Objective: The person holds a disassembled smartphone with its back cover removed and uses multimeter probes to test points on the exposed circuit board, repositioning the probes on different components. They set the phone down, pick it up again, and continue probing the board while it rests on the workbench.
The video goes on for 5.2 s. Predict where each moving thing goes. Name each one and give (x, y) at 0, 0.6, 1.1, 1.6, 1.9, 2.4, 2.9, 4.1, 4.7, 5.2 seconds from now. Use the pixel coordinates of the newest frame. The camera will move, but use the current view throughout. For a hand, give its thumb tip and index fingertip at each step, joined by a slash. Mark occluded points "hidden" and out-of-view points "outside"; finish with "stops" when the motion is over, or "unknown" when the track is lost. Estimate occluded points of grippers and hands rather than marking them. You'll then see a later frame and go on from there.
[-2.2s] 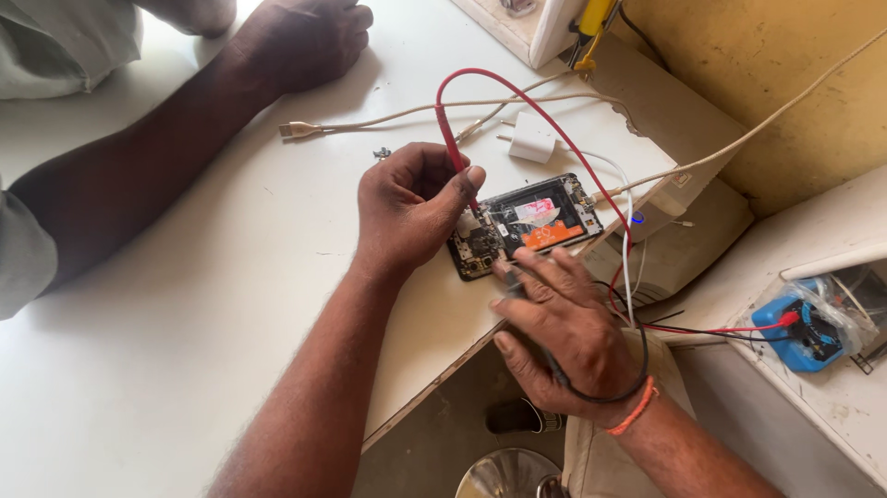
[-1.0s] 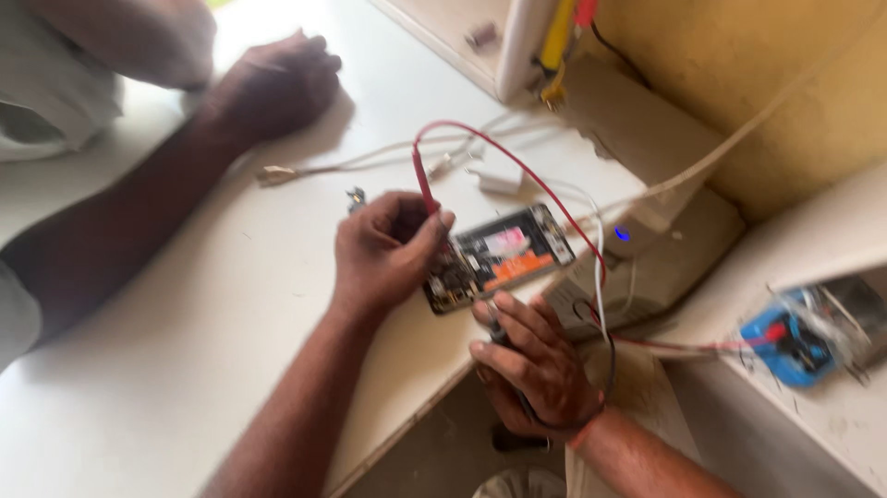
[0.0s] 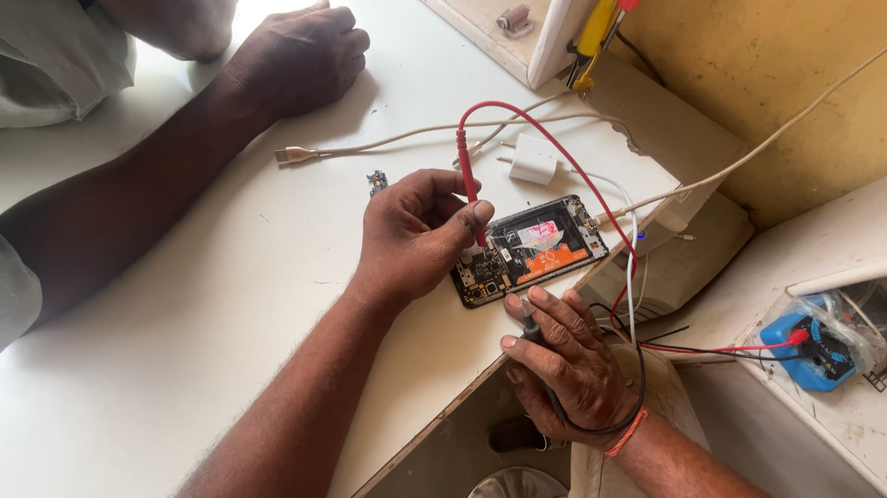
red multimeter probe: (468, 183) (471, 185) (472, 186) (471, 191) (478, 200) (476, 202) (474, 204) (462, 182) stops
left hand: (484, 210)/(474, 195) (484, 211)/(475, 195) (488, 211)/(478, 197) (494, 214)/(477, 205) (502, 227)/(483, 217) (502, 229)/(485, 220) (499, 228)/(484, 219) (478, 203)/(469, 186) stops

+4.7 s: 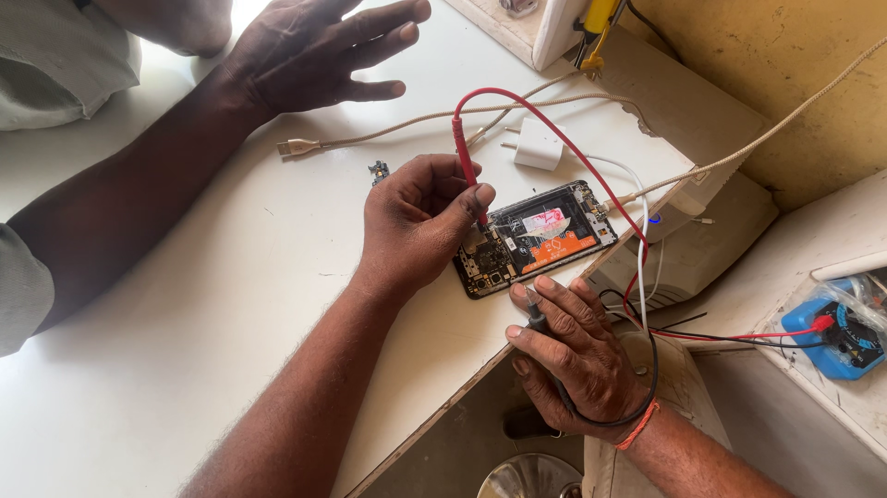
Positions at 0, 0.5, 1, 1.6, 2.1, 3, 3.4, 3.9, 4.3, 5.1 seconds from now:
black multimeter probe: (547, 347) (547, 347) (548, 346) (547, 346) (547, 346) (547, 347) (550, 346) (569, 349) (576, 351) (577, 356)

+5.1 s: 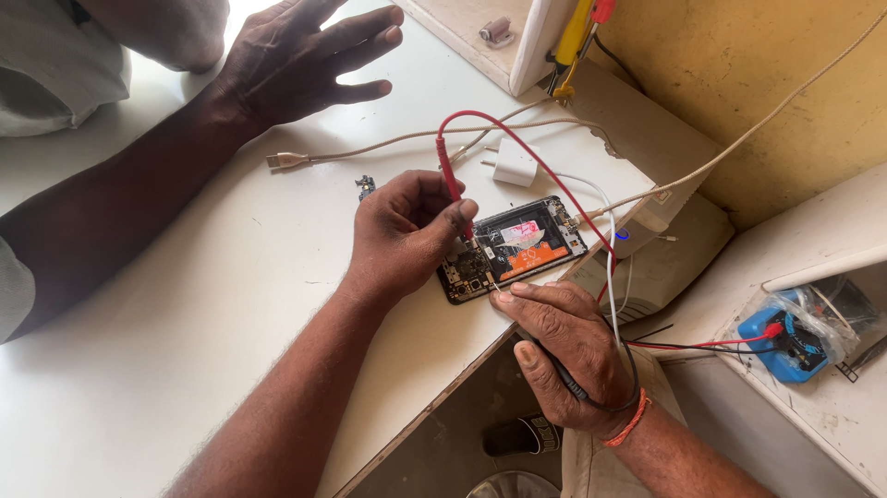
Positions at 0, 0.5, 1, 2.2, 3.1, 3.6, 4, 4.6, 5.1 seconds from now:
red multimeter probe: (452, 185) (446, 180) (439, 173) stops
black multimeter probe: (549, 358) (555, 333) (555, 282) (540, 370) (506, 322) (503, 319) (586, 298) (515, 359) (514, 360)
left hand: (468, 208)/(459, 197) (463, 201)/(455, 189) (460, 192)/(453, 178) (460, 190)/(451, 183) (462, 191)/(452, 185) (463, 191)/(454, 185) (465, 188)/(456, 180) (463, 190)/(454, 183) (462, 193)/(452, 186)
right hand: (520, 344)/(504, 299) (527, 340)/(513, 299) (554, 306)/(527, 259) (520, 375)/(501, 348) (527, 358)/(488, 321) (520, 356)/(484, 322) (549, 329)/(539, 290) (513, 387)/(480, 341) (507, 393)/(479, 345)

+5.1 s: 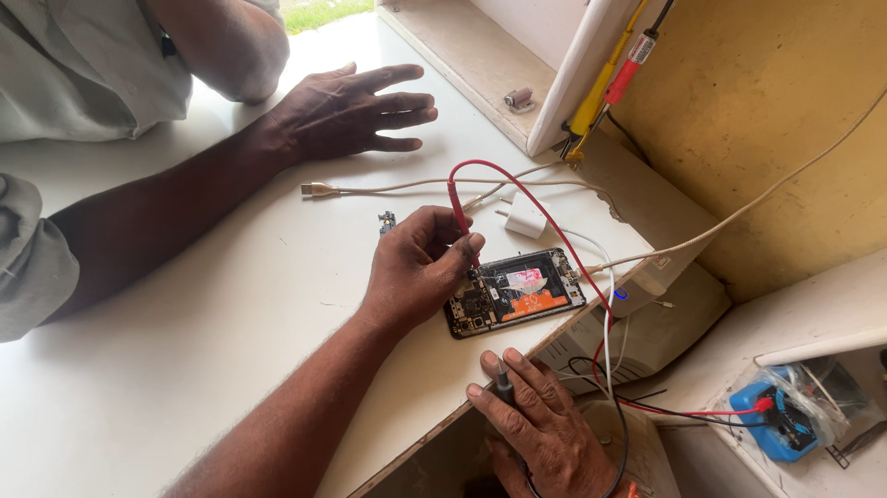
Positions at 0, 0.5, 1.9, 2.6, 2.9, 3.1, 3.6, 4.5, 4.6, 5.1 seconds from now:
disassembled smartphone: (513, 293) (513, 293) (513, 293) (512, 292) (512, 301) (508, 301) (507, 297) (506, 350) (506, 354) (511, 362)
red multimeter probe: (460, 219) (459, 221) (458, 219) (448, 212) (443, 209) (443, 210) (437, 208) (417, 196) stops
black multimeter probe: (510, 407) (509, 407) (509, 407) (568, 316) (566, 324) (576, 317) (528, 271) (552, 368) (553, 370) (554, 388)
left hand: (476, 241)/(467, 233) (475, 242)/(466, 233) (474, 241)/(465, 232) (468, 227)/(455, 217) (463, 221)/(454, 212) (462, 222)/(453, 214) (457, 219)/(448, 210) (440, 205)/(429, 197) stops
right hand: (500, 441)/(478, 388) (496, 432)/(477, 390) (500, 437)/(476, 388) (562, 349)/(540, 289) (564, 335)/(534, 297) (566, 339)/(540, 294) (534, 328)/(496, 255) (536, 366)/(516, 365) (537, 371)/(516, 370) (533, 388)/(514, 383)

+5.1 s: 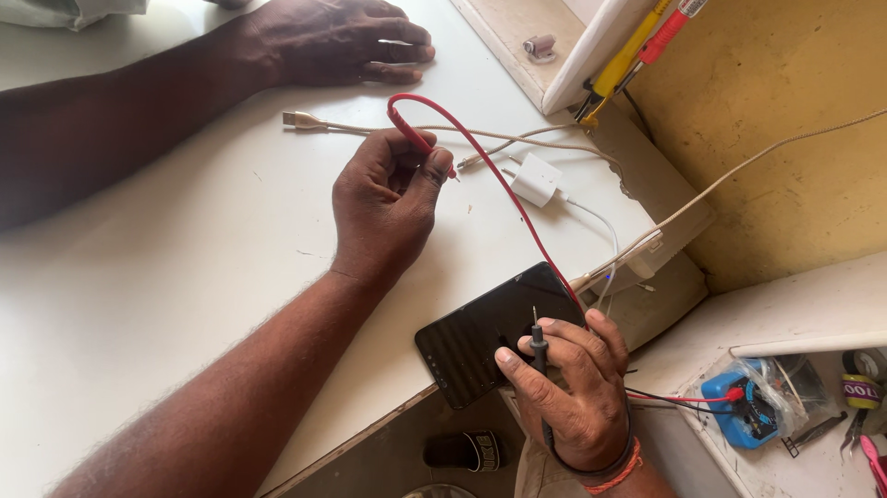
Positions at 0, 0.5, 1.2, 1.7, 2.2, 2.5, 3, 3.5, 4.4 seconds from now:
disassembled smartphone: (499, 333) (498, 335) (502, 333) (504, 332) (505, 333) (505, 334) (504, 332) (501, 333) (483, 275)
black multimeter probe: (541, 364) (543, 364) (541, 369) (542, 369) (541, 369) (540, 369) (542, 363) (549, 360) (511, 252)
right hand: (518, 361)/(500, 356) (519, 367)/(502, 356) (521, 367)/(502, 356) (522, 365)/(502, 356) (523, 366)/(501, 356) (523, 365)/(501, 358) (515, 382)/(507, 355) (534, 356)/(509, 347) (497, 260)/(459, 235)

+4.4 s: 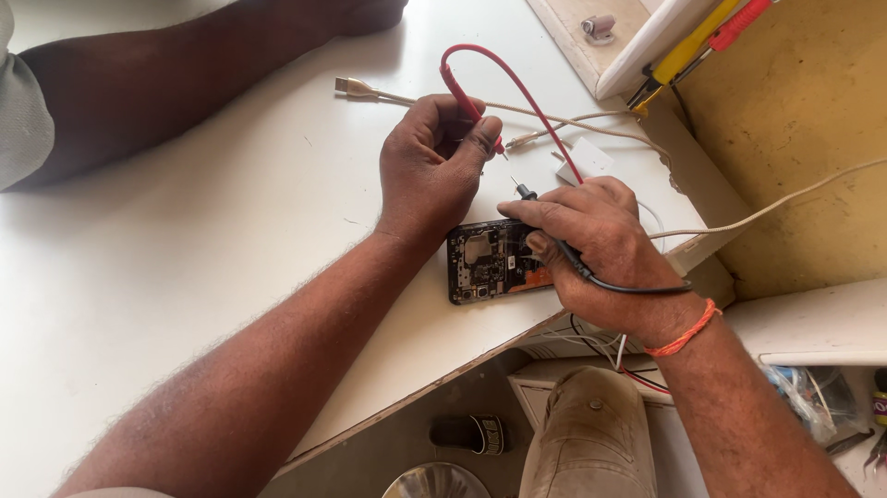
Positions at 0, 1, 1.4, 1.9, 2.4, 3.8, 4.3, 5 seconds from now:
red multimeter probe: (468, 109) (484, 113) (499, 115) (503, 124) (507, 124) (530, 168) (521, 167) (520, 186)
black multimeter probe: (557, 235) (546, 245) (633, 296) (644, 260) (663, 235) (568, 372) (559, 356) (562, 339)
left hand: (493, 123)/(480, 114) (504, 129)/(492, 119) (516, 140)/(504, 125) (521, 149)/(505, 135) (521, 150)/(506, 141) (540, 195)/(530, 179) (526, 189)/(529, 174) (517, 221)/(523, 198)
right hand: (541, 243)/(506, 214) (536, 248)/(515, 221) (596, 283)/(606, 251) (624, 252)/(614, 234) (638, 208)/(637, 202) (537, 338)/(535, 298) (537, 328)/(548, 300) (531, 309)/(544, 294)

